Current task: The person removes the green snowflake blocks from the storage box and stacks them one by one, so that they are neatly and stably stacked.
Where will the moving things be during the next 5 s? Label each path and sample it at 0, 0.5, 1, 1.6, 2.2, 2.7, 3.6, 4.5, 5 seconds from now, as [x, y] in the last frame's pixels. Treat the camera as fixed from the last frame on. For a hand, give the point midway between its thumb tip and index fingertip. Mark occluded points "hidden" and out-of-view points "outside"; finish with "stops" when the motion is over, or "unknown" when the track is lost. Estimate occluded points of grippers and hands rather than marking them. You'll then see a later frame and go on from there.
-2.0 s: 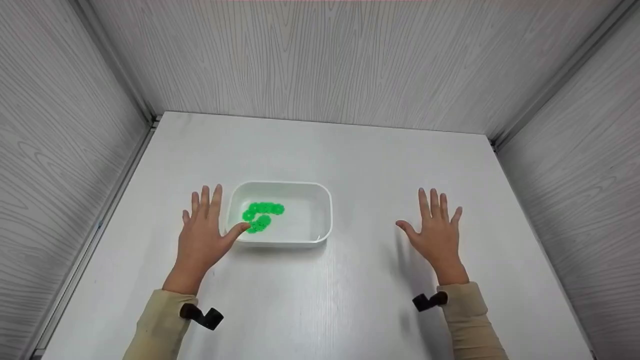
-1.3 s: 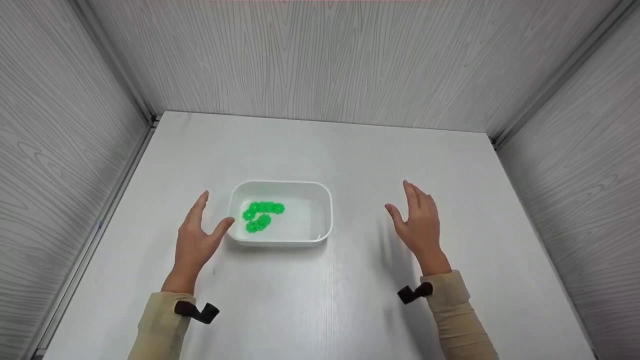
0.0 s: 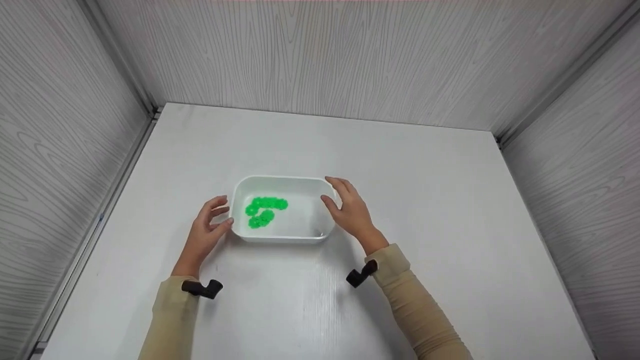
green snowflake block: [282, 204] [282, 204] [282, 204] [282, 204] [281, 204] [284, 201] [302, 193] [356, 200] [380, 209]
right hand: [319, 183] [294, 186] [282, 191] [278, 197] [277, 202] [279, 197] [299, 190] [351, 196] [375, 205]

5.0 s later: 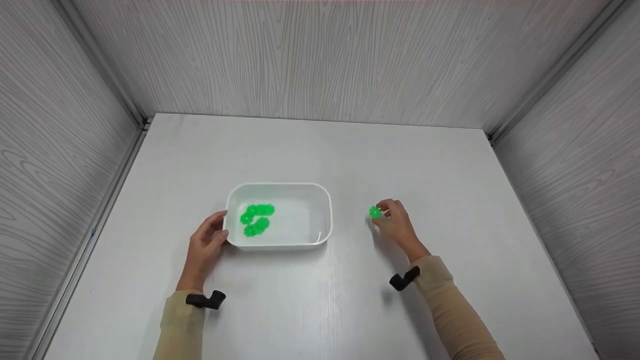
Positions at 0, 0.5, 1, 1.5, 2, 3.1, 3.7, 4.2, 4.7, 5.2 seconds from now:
green snowflake block: [375, 212] [387, 220] [386, 224] stops
right hand: [370, 208] [384, 216] [383, 220] [382, 221] [381, 218] [345, 208] [317, 206] [295, 207] [273, 209] [264, 206]

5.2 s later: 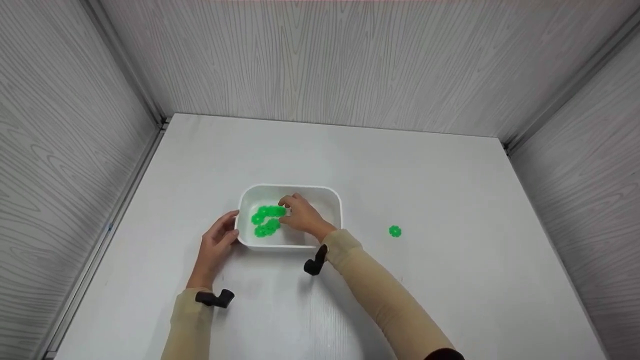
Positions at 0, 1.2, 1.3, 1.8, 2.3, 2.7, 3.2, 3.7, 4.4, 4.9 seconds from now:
green snowflake block: [280, 211] [279, 210] [278, 210] [279, 209] [284, 207] [290, 208] [296, 208] [309, 211] [345, 210] [377, 217]
right hand: [275, 207] [274, 205] [274, 206] [273, 206] [280, 203] [285, 204] [291, 204] [305, 207] [340, 206] [371, 213]

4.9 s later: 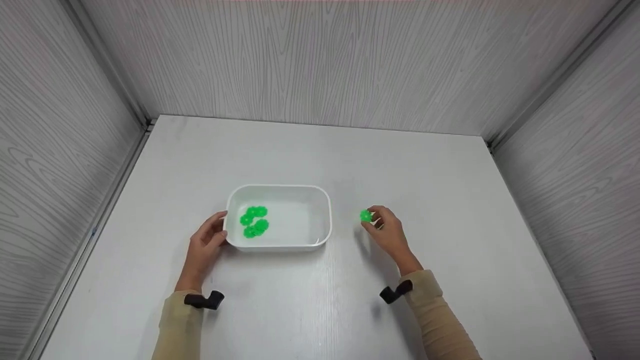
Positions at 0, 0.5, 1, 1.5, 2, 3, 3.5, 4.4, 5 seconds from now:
green snowflake block: [366, 216] [385, 226] stops
right hand: [360, 212] [380, 220] [380, 223] [379, 224] [380, 223] [373, 214] [362, 207] [318, 199] [281, 205]

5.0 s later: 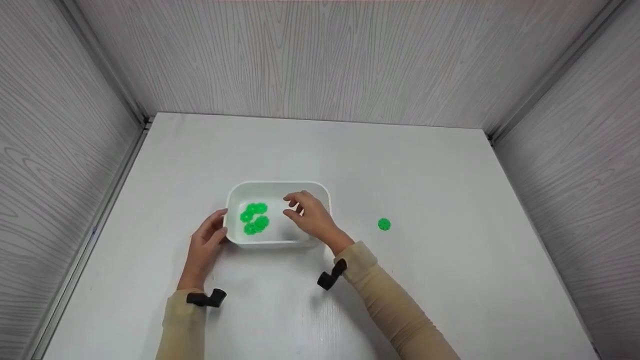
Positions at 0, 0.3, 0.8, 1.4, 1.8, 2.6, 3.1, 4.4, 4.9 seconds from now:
green snowflake block: [263, 222] [263, 222] [263, 222] [263, 222] [263, 221] [265, 221] [274, 218] [321, 203] [341, 212]
right hand: [280, 202] [268, 208] [259, 212] [256, 218] [256, 219] [259, 217] [268, 214] [316, 199] [335, 206]

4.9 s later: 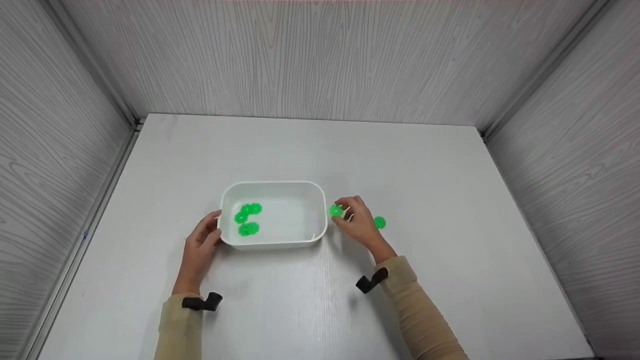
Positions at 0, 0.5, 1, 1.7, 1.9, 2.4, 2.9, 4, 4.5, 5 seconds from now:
green snowflake block: [336, 211] [359, 218] [381, 219] stops
right hand: [330, 206] [353, 213] [375, 214] [375, 216] [375, 216] [374, 216] [374, 216] [368, 207] [348, 199] [330, 194]

